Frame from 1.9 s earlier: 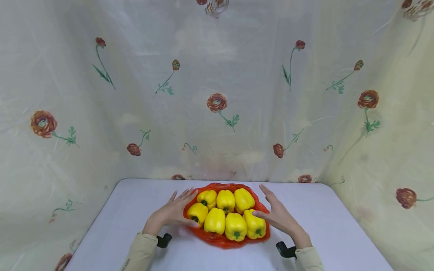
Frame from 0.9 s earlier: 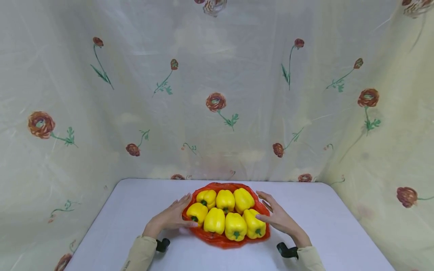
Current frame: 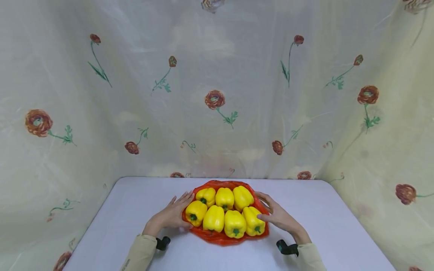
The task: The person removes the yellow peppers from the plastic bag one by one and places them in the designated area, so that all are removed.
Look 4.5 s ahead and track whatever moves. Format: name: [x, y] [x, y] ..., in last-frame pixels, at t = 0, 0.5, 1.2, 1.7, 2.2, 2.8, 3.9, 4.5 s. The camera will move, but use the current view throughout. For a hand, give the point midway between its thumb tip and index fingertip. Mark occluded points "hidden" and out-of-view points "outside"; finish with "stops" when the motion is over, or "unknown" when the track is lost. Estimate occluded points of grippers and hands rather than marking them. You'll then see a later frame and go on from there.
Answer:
yellow bell pepper: [254, 221] [254, 221] [254, 221] [254, 221] [254, 221] [254, 222] [256, 221] [259, 214]
right hand: [257, 198] [257, 202] [257, 204] [257, 206] [255, 210] [255, 212] [257, 210] [260, 204]

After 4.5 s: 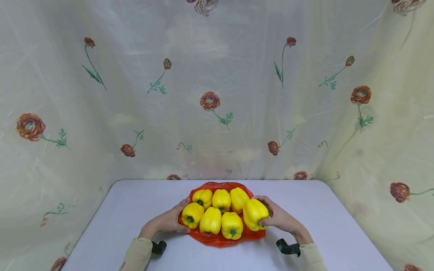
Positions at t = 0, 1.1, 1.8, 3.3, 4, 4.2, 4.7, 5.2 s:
yellow bell pepper: [256, 215] [272, 200] [275, 193] [272, 203] stops
right hand: [257, 204] [273, 192] [277, 185] [275, 195] [278, 194] [279, 193] [282, 193] [279, 187]

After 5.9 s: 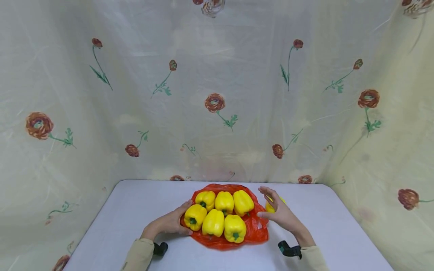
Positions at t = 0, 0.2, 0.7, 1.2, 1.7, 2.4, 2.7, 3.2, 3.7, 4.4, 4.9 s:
yellow bell pepper: [235, 228] [235, 228] [235, 228] [235, 228] [235, 228] [235, 229] [235, 228] [236, 226] [238, 222] [241, 219] [255, 209]
right hand: [260, 195] [253, 198] [242, 208] [238, 213] [236, 217] [236, 218] [236, 218] [237, 215] [239, 212] [242, 210] [255, 201]

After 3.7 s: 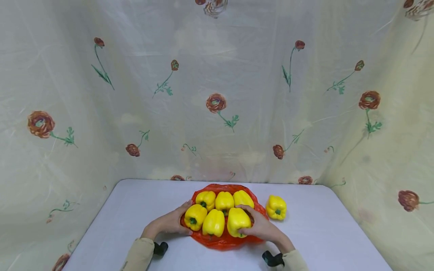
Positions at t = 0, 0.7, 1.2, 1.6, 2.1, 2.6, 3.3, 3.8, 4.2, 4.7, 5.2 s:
yellow bell pepper: [239, 222] [241, 219] [255, 210] [268, 205] [287, 197] [300, 198] [304, 204] [302, 209] [300, 212] [298, 213] [297, 213]
right hand: [240, 212] [242, 210] [255, 201] [267, 196] [286, 191] [299, 190] [306, 195] [303, 201] [301, 203] [299, 204] [298, 204]

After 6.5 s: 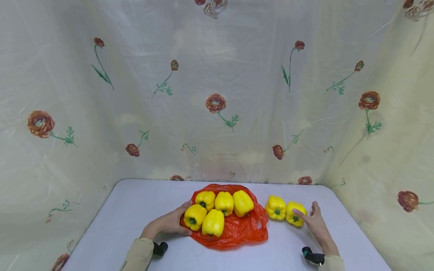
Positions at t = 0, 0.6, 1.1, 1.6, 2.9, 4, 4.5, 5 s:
right hand: [304, 201] [306, 195] [298, 189] [279, 187] [238, 203] [222, 208] [219, 213] [218, 216]

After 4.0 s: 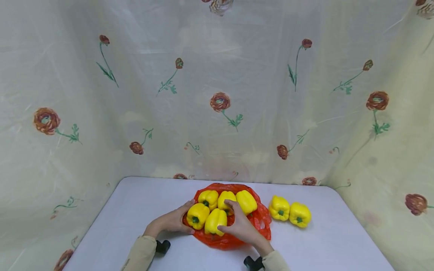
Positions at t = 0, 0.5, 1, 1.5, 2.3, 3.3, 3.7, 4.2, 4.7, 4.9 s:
yellow bell pepper: [216, 223] [216, 223] [216, 223] [216, 223] [218, 218] [225, 206] [227, 206] [235, 203] [252, 197] [263, 195]
right hand: [225, 207] [222, 213] [221, 215] [221, 216] [223, 211] [231, 201] [233, 200] [240, 197] [258, 191] [268, 190]

